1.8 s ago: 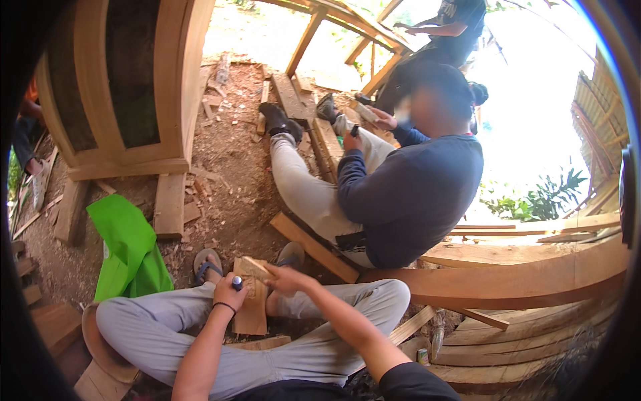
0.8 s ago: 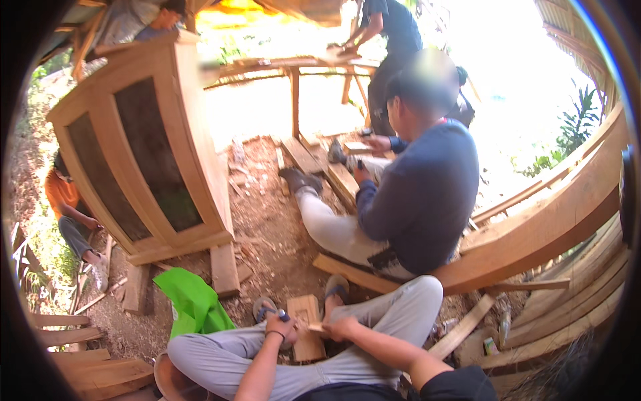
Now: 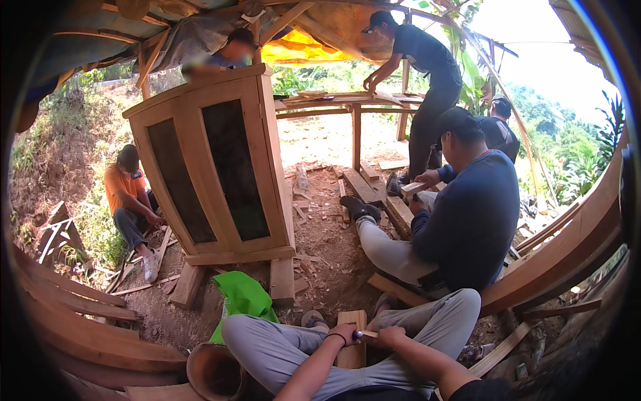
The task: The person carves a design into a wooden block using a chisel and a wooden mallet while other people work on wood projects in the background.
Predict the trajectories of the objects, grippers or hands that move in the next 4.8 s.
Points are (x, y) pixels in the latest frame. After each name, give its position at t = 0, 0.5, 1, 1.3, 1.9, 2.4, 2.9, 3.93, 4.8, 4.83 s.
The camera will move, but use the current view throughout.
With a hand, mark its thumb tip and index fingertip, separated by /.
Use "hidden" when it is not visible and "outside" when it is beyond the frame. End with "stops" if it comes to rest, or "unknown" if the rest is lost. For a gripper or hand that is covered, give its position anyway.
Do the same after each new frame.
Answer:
blue-handled chisel: (355, 336) (365, 325) (364, 327) (368, 330) (370, 329) (340, 318) stops
flat wooden mallet stick: (373, 335) (375, 335) (384, 337) (389, 338) (389, 346) (369, 348) (377, 344) (360, 328) (351, 334) (350, 335)
left hand: (361, 343)/(356, 334) (365, 332)/(362, 325) (368, 329)/(365, 326) (368, 335)/(364, 332) (369, 334)/(366, 331) (354, 318)/(348, 319) (347, 322)/(341, 322) (345, 319)/(337, 320) (353, 323)/(343, 326) (351, 322)/(341, 326)
right hand: (371, 342)/(385, 338) (376, 340)/(385, 336) (372, 334)/(376, 332) (374, 337)/(382, 340) (379, 338)/(386, 340) (378, 348)/(384, 347) (376, 348)/(381, 346) (363, 335)/(367, 331) (362, 345)/(364, 343) (362, 345)/(365, 344)

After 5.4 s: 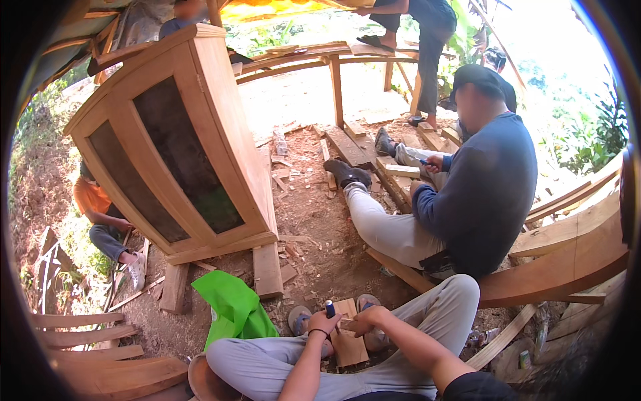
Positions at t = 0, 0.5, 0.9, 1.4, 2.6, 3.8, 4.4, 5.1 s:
blue-handled chisel: (330, 314) (319, 307) (321, 316) (332, 325) (318, 301) (317, 299) (321, 300) (335, 304)
flat wooden mallet stick: (351, 325) (353, 334) (352, 333) (358, 330) (361, 314) (374, 323) (376, 320) (380, 320)
left hand: (342, 316)/(332, 318) (329, 307)/(324, 306) (332, 315)/(329, 314) (337, 331)/(330, 333) (328, 298)/(326, 304) (324, 300)/(316, 295) (327, 300)/(321, 299) (336, 306)/(330, 298)
right hand: (357, 337)/(361, 327) (360, 336)/(362, 304) (357, 336)/(360, 317) (362, 330)/(366, 321) (366, 322)/(367, 317) (372, 326)/(372, 311) (374, 324)/(370, 309) (377, 324)/(373, 307)

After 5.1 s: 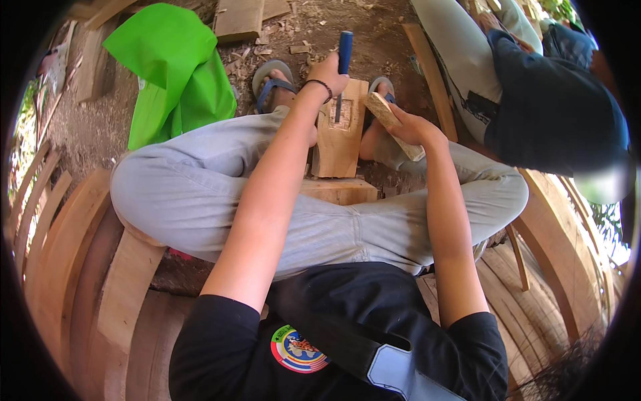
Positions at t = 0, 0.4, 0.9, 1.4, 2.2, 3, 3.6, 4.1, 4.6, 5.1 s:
blue-handled chisel: (343, 73) (350, 74) (362, 77) (370, 115) (316, 93) (316, 95) (319, 95) (320, 96) (321, 97) (330, 99)
flat wooden mallet stick: (394, 125) (398, 116) (396, 45) (405, 98) (382, 129) (382, 129) (382, 128) (382, 128) (382, 128) (417, 67)
left hand: (346, 77)/(338, 61) (351, 79)/(345, 66) (360, 86)/(359, 71) (360, 128)/(366, 112) (325, 102)/(319, 92) (332, 100)/(316, 96) (338, 102)/(316, 99) (337, 105)/(317, 97) (336, 107)/(320, 97) (339, 109)/(329, 94)
right hand: (390, 129)/(390, 103) (398, 115)/(396, 97) (394, 44)/(393, 24) (402, 97)/(395, 79) (385, 131)/(386, 125) (385, 128)/(384, 125) (387, 127)/(385, 124) (387, 128)/(384, 124) (387, 127)/(386, 123) (404, 117)/(422, 68)

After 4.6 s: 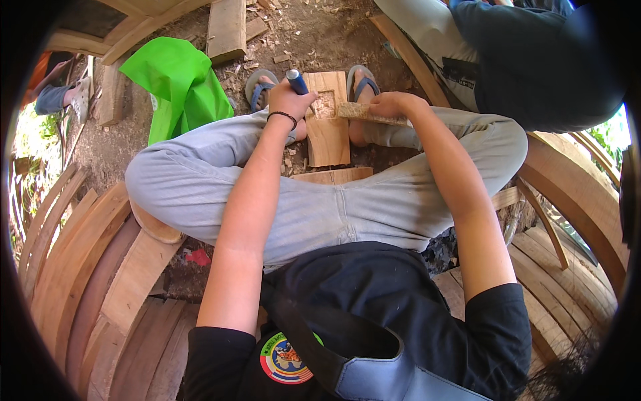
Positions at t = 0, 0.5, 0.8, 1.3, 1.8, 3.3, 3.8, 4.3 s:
blue-handled chisel: (301, 90) (310, 91) (315, 90) (283, 101) (285, 83) (291, 88) stops
flat wooden mallet stick: (370, 113) (328, 17) (331, 20) (354, 75) (348, 75) (347, 81) (345, 82) (357, 103)
left hand: (315, 96)/(301, 91) (319, 97)/(309, 87) (324, 96)/(311, 87) (294, 99)/(287, 98) (295, 83)/(286, 85) (300, 88)/(288, 87) (302, 88)/(286, 86) (299, 90)/(287, 92)
right hand: (372, 110)/(374, 109) (334, 59)/(335, 17) (329, 54)/(319, 17) (365, 84)/(364, 65) (357, 83)/(357, 65) (355, 92)/(355, 75) (356, 96)/(355, 80) (362, 109)/(369, 105)

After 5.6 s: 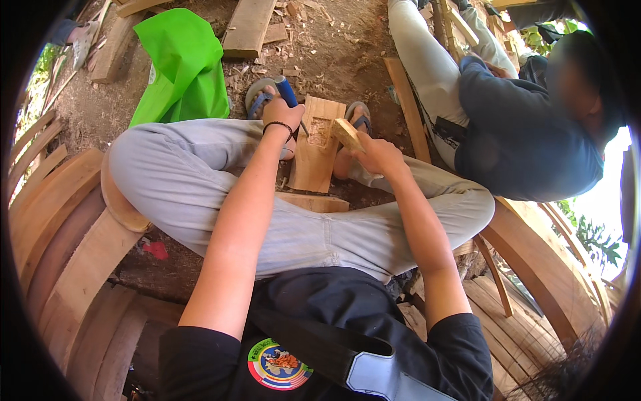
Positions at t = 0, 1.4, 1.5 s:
blue-handled chisel: (292, 104) (273, 113) (270, 114)
flat wooden mallet stick: (353, 139) (360, 105) (359, 107)
left hand: (301, 108)/(291, 105) (282, 110)/(275, 113) (278, 110)/(273, 115)
right hand: (356, 154)/(363, 142) (364, 109)/(367, 92) (366, 113)/(369, 96)

